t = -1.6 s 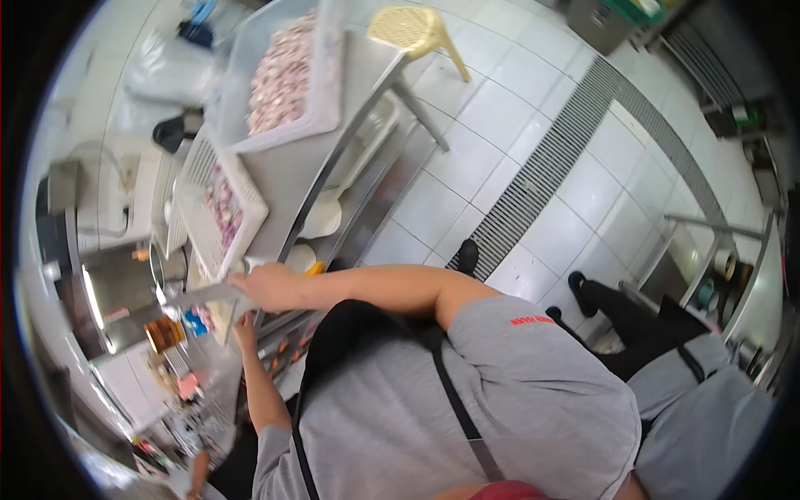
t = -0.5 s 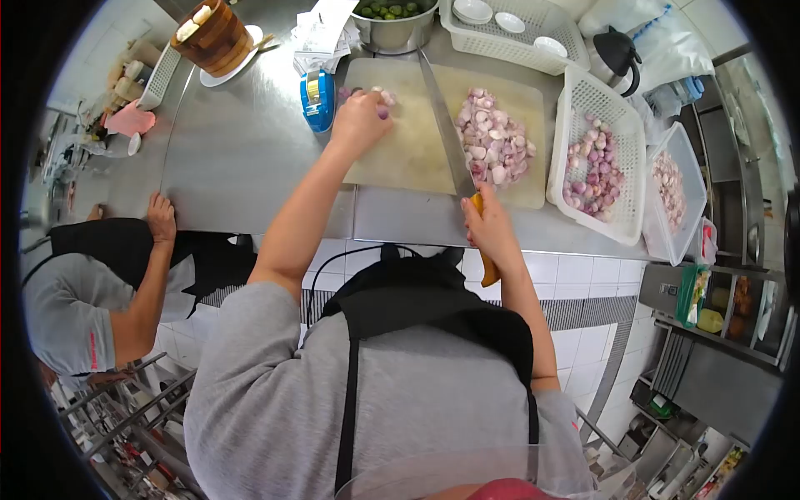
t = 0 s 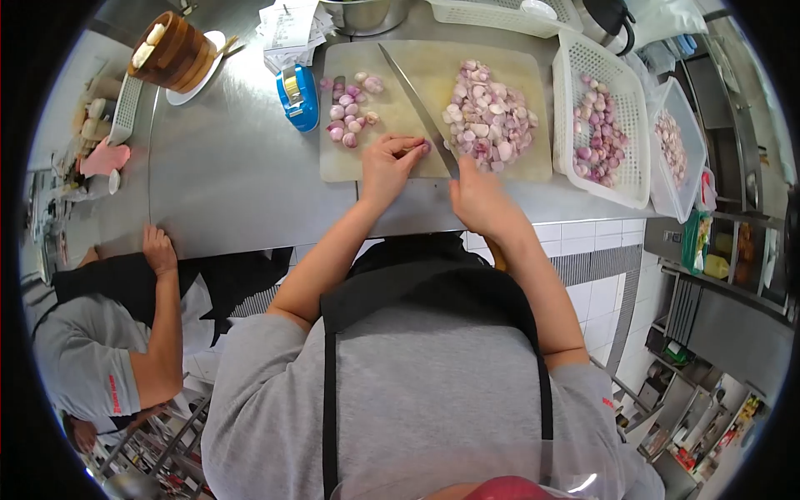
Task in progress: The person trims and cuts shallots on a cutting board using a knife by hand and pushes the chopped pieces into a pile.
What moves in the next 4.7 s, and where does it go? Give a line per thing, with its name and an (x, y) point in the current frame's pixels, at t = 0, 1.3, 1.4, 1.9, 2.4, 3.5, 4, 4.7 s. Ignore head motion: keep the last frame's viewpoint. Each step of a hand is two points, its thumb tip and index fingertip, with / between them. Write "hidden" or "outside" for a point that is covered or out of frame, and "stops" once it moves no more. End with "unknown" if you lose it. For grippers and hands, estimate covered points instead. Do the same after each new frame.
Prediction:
long knife with yellow handle: (446, 156) (437, 151) (434, 149) (444, 150) (437, 151) (442, 151) (433, 144) (433, 149)
right hand: (454, 179)/(463, 169) (445, 173)/(452, 169) (441, 170)/(448, 165) (454, 164)/(461, 163) (442, 172)/(452, 172) (453, 169)/(462, 165) (444, 167)/(450, 158) (439, 167)/(448, 161)

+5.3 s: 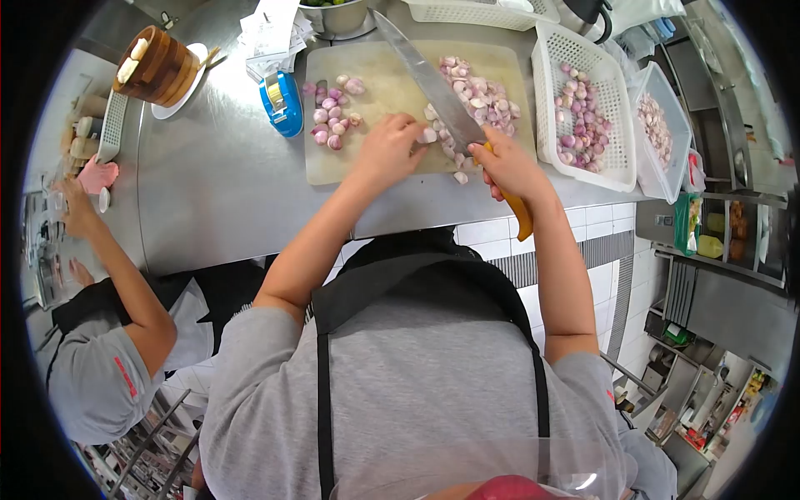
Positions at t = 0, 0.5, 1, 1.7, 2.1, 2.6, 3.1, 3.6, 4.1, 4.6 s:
long knife with yellow handle: (460, 125) (493, 128) (507, 129) (523, 129) (514, 128) (505, 128) (528, 138) (478, 155) (434, 159) (424, 159)
small purple shallot: (428, 135) (422, 107) hidden hidden hidden hidden hidden hidden hidden hidden
round pale purple shallot: hidden (391, 144) (391, 144) (391, 144) (391, 144) (391, 144) (391, 144) (393, 145) (406, 154) (412, 157)
left hand: (419, 141)/(421, 126) (423, 111)/(430, 105) (451, 84)/(450, 87) (472, 86)/(471, 85) (444, 77)/(444, 78) (433, 113)/(433, 104) (461, 173)/(467, 162) (395, 143)/(388, 129) (407, 156)/(402, 140) (405, 152)/(405, 145)
right hand: (474, 143)/(474, 140) (499, 154)/(502, 155) (512, 159)/(517, 165) (526, 160)/(532, 169) (517, 163)/(523, 170) (504, 158)/(506, 161) (522, 172)/(523, 177) (477, 184)/(482, 186) (447, 186)/(453, 180) (437, 188)/(446, 182)

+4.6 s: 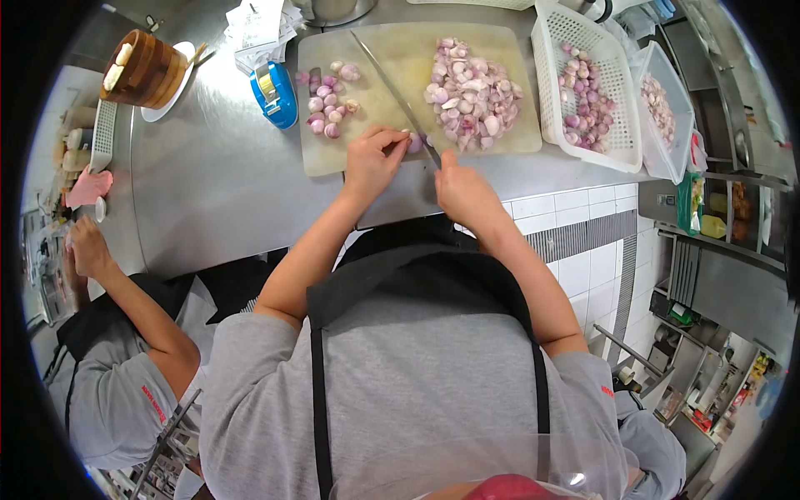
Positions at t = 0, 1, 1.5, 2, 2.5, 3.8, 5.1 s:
small pale peeled shallot: hidden hidden hidden hidden hidden (355, 131) (411, 135)
left hand: (406, 137)/(406, 130) (410, 139)/(408, 138) (411, 139)/(408, 135) (409, 140)/(406, 137) (409, 141)/(406, 140) (373, 130)/(364, 124) (413, 127)/(410, 131)

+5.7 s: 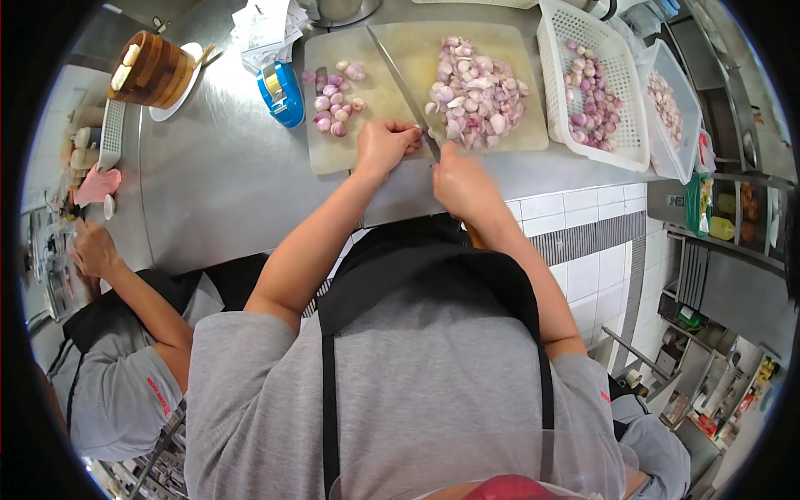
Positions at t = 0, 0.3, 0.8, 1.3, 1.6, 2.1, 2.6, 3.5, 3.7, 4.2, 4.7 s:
long knife with yellow handle: (428, 135) (435, 138) (431, 135) (428, 137) (421, 132) (463, 110) (444, 133) (433, 140) (429, 139) (430, 115) (438, 112)
left hand: (418, 127)/(415, 129) (418, 126)/(415, 128) (417, 126)/(413, 127) (416, 125)/(414, 127) (415, 126)/(413, 128) (429, 107)/(420, 101) (393, 107)/(387, 101) (413, 122)/(408, 123) (412, 122)/(409, 123) (419, 123)/(415, 120) (462, 168)/(451, 106)
right hand: (445, 171)/(448, 161) (451, 166)/(453, 155) (440, 154)/(447, 148) (439, 163)/(444, 156) (434, 162)/(439, 152) (470, 133)/(480, 135) (452, 157)/(462, 159) (441, 167)/(449, 168) (437, 168)/(448, 169) (437, 150)/(442, 154) (461, 157)/(461, 165)

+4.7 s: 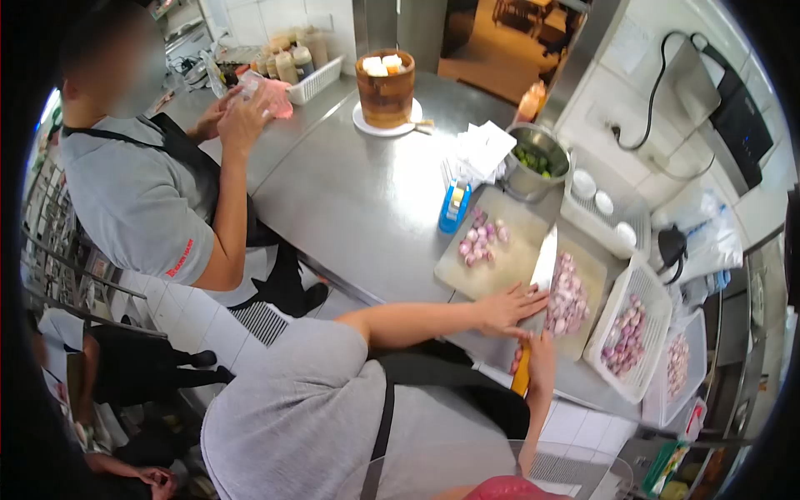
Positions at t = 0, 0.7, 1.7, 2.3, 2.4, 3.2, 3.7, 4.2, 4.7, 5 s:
long knife with yellow handle: (539, 295) (545, 303) (543, 306) (521, 294) (526, 298) (562, 320) (574, 328) (575, 339) (574, 350) (576, 352)
left hand: (528, 337)/(545, 297) (537, 308)/(551, 290) (485, 204)/(493, 200) (492, 273)/(499, 269) (491, 282)/(498, 278) (530, 304)/(534, 295) (548, 286)/(552, 282) (547, 299)/(554, 290) (556, 279)/(565, 276) (565, 291)/(569, 286)
right hand: (533, 329)/(528, 335) (528, 348)/(547, 343) (524, 346)/(541, 346) (506, 321)/(513, 319) (512, 323)/(518, 323) (542, 349)/(553, 344) (552, 355)/(561, 352) unknown

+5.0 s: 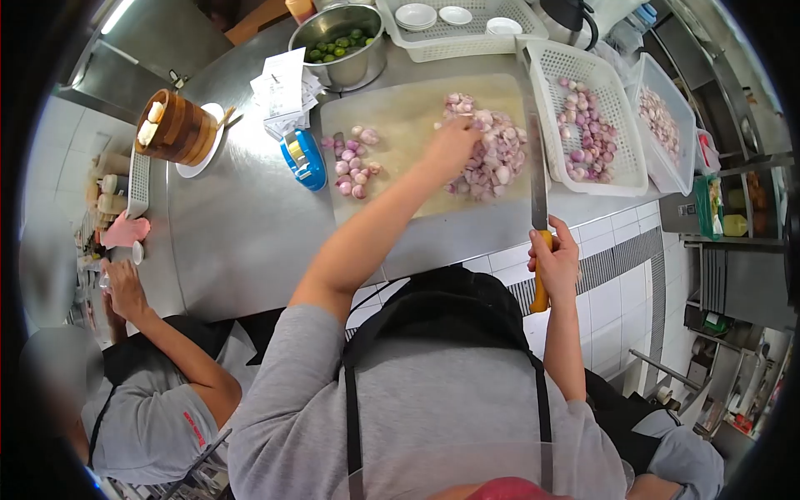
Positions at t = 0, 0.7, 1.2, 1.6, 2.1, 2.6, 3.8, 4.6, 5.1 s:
long knife with yellow handle: (539, 194) (551, 171) (548, 168) (543, 158) (549, 160) (456, 200) (428, 214) stops
left hand: (478, 137)/(479, 128) (465, 117)/(472, 110) (459, 121)/(468, 105) (503, 158)/(496, 151) (441, 124)/(439, 119) (391, 188)/(390, 180) (411, 189)/(407, 187) (409, 197)/(405, 188) (400, 191)/(398, 183)
right hand: (532, 230)/(539, 214) (554, 214)/(556, 197) (556, 214)/(557, 194) (552, 211)/(551, 191) (558, 212)/(556, 194) (475, 234)/(470, 218) (432, 244)/(438, 229) (431, 246)/(437, 231) (429, 251)/(435, 235)

